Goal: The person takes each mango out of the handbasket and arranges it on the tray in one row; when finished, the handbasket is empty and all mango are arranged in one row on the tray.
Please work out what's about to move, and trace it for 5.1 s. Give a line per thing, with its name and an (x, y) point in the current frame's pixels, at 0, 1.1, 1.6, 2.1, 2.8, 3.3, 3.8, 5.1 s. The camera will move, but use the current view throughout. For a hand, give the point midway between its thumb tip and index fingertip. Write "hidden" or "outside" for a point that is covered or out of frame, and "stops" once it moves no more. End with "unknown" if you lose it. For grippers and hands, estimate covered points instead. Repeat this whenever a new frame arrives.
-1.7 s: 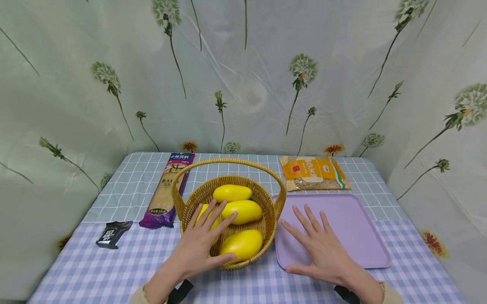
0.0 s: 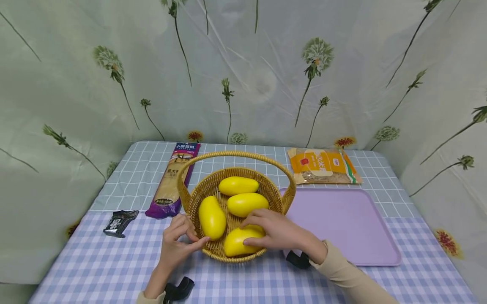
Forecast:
yellow mango: (243, 241) (242, 239) (246, 232) (268, 227) (306, 217) (305, 220) (305, 222) (306, 212)
right hand: (239, 238) (233, 237) (241, 234) (271, 229) (308, 209) (306, 210) (306, 210) (238, 216)

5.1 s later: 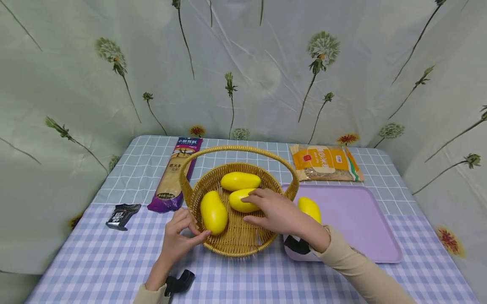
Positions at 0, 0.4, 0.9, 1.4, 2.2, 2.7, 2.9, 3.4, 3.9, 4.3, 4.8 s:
yellow mango: (247, 201) (247, 201) (248, 203) (248, 205) (248, 216) (245, 210) (245, 208) (250, 204) (267, 208) (295, 211) (330, 204)
right hand: (240, 212) (240, 203) (243, 203) (243, 204) (240, 216) (235, 209) (236, 206) (243, 199) (265, 206) (297, 212) (334, 198)

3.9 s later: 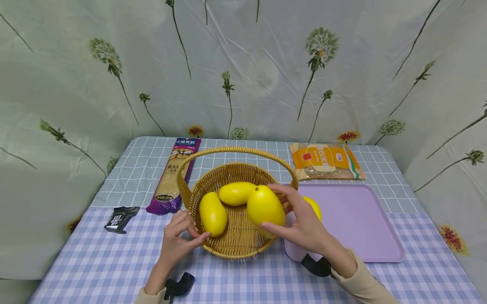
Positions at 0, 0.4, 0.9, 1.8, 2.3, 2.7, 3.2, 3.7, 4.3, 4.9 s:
yellow mango: (266, 210) (294, 213) (331, 205) (336, 215) stops
right hand: (264, 208) (296, 212) (334, 198) (337, 202) (335, 205) (336, 203) (292, 213) (238, 211) (226, 193) (229, 192)

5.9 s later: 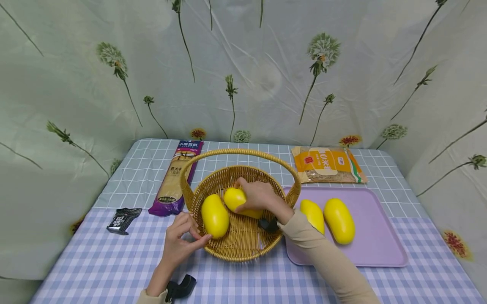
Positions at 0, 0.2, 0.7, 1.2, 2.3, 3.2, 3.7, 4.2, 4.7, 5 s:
yellow mango: (242, 203) (242, 201) (243, 201) (257, 209) (369, 202) (357, 214) stops
right hand: (233, 200) (233, 198) (234, 198) (252, 210) (374, 195) (359, 203) (359, 205) (360, 206) (325, 204) (261, 215)

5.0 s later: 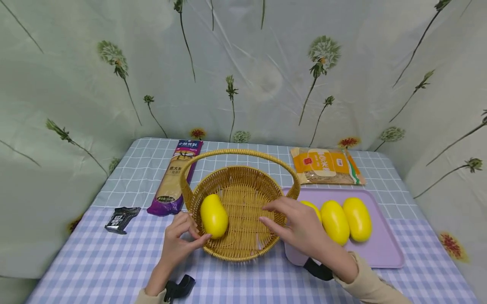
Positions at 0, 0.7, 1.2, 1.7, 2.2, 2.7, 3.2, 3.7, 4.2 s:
yellow mango: (215, 216) (214, 216) (215, 215) (225, 214) (236, 213) (240, 203) (254, 209) (304, 211) (351, 200)
right hand: (261, 215) (209, 208) (204, 209) (214, 208) (224, 206) (231, 198) (251, 206) (309, 209) (357, 195)

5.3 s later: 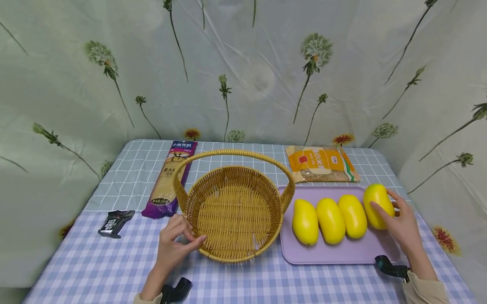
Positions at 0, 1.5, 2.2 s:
yellow mango: (378, 206) (372, 213) (371, 213)
right hand: (382, 199) (375, 206) (370, 198)

